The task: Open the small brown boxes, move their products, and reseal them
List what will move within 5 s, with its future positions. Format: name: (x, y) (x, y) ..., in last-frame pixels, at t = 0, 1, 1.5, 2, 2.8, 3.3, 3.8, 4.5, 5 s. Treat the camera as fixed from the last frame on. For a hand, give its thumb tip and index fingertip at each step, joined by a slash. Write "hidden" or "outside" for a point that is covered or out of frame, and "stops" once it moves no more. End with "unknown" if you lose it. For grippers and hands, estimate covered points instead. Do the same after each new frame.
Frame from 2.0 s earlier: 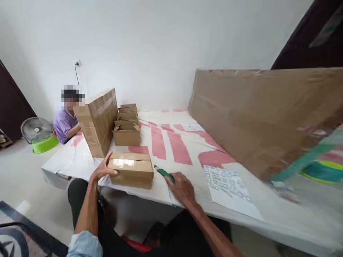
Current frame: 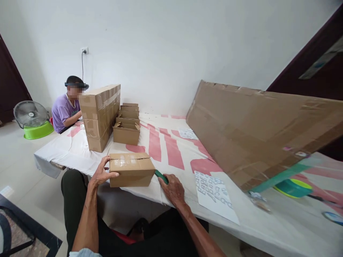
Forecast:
small brown cardboard box: (132, 170) (139, 172) (143, 170) (140, 169) (136, 171) (137, 172) (137, 166) (129, 164) (129, 163)
green utility knife: (161, 176) (158, 186) stops
small white sticker: hidden hidden hidden hidden (130, 155) (144, 155) (162, 155) hidden hidden
left hand: (117, 173)/(114, 161) (127, 187)/(122, 162) (134, 186)/(127, 156) (129, 185)/(123, 154) (141, 187)/(131, 154) (142, 187)/(133, 155) (127, 179)/(122, 154) (122, 167)/(113, 154) (122, 167)/(113, 154)
right hand: (160, 177)/(161, 176) (158, 169)/(155, 167) (163, 168)/(160, 169) (163, 164)/(162, 163) (132, 165)/(133, 167) (133, 161)/(132, 165) (164, 154)/(164, 158) (234, 200)/(228, 201) (226, 196)/(220, 197)

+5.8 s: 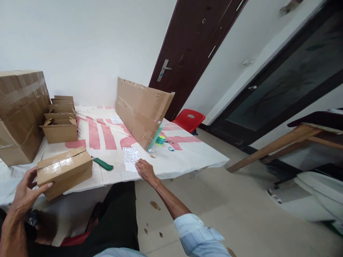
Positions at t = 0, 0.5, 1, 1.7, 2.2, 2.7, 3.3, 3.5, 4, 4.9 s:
small brown cardboard box: (65, 171) (65, 171) (65, 173) (67, 180) (63, 183) (65, 182) stops
green utility knife: (103, 163) (103, 163) (103, 163) (101, 171) (102, 171) (103, 170) (59, 169) (50, 171) (41, 176) (46, 173)
left hand: (53, 180)/(43, 168) (52, 179)/(42, 168) (50, 184)/(41, 169) (46, 188)/(44, 177) (47, 192)/(45, 178) (47, 196)/(44, 181) (47, 198)/(44, 181) stops
right hand: (136, 164)/(137, 167) (138, 169)/(136, 170) (140, 171)/(136, 171) (105, 171)/(106, 169) (76, 169)/(73, 169) (107, 173)/(108, 171) (71, 164)/(71, 166) (61, 167)/(63, 169) (53, 170)/(58, 170) (55, 167)/(62, 168)

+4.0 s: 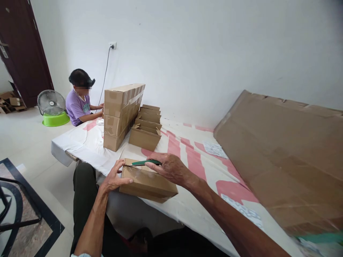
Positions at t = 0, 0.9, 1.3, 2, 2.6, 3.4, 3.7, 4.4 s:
green utility knife: (145, 163) (146, 162) (145, 162) (160, 164) (180, 192) hidden hidden (192, 203)
left hand: (133, 182)/(130, 165) (132, 181)/(130, 163) (132, 180)/(130, 163) (132, 179)/(130, 163) (132, 177)/(128, 155) (132, 178)/(129, 156) stops
right hand: (147, 162)/(147, 164) (147, 160)/(149, 164) (146, 160)/(148, 164) (161, 164)/(165, 166) (183, 196)/(178, 191) (162, 177)/(161, 179) (157, 176)/(155, 178) (151, 188)/(146, 187)

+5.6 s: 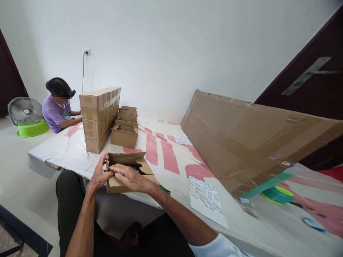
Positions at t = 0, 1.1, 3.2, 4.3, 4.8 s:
green lidded jar: (138, 170) (124, 172) (145, 155) (130, 133) (128, 132)
left hand: (114, 172)/(108, 153) (113, 180)/(106, 156) (114, 170)/(107, 150) (128, 137)/(121, 120) (128, 135)/(120, 119)
right hand: (118, 173)/(110, 170) (138, 174)/(131, 172) (154, 151)/(148, 152) unknown

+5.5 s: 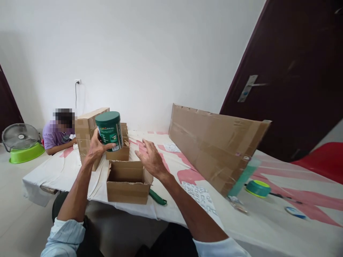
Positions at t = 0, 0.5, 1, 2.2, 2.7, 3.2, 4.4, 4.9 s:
small brown cardboard box: (129, 183) (132, 183) (135, 183) (138, 179) (135, 156) (120, 150) stops
green utility knife: (157, 197) (157, 197) (157, 197) (157, 197) (157, 197) (157, 197) (154, 193) (153, 190)
green lidded jar: (110, 131) (110, 153) (120, 154) (124, 142) (122, 138) stops
left hand: (117, 145)/(107, 128) (111, 164)/(105, 153) (122, 164)/(114, 153) (123, 152)/(117, 147) (109, 174)/(106, 173) (122, 169)/(120, 169) (122, 160)/(121, 166) (122, 160)/(121, 158)

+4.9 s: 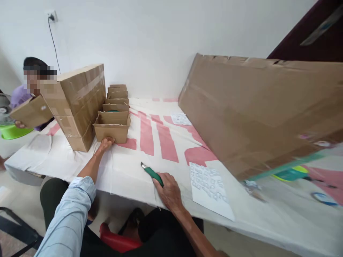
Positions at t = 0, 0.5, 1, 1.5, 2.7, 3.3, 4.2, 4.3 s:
right hand: (156, 178)/(156, 176) (155, 179)/(157, 176) (155, 180)/(156, 177) (156, 181)/(154, 176) (170, 190)/(169, 182) (219, 197)/(210, 188) (209, 192)/(204, 185) (209, 192)/(205, 184)

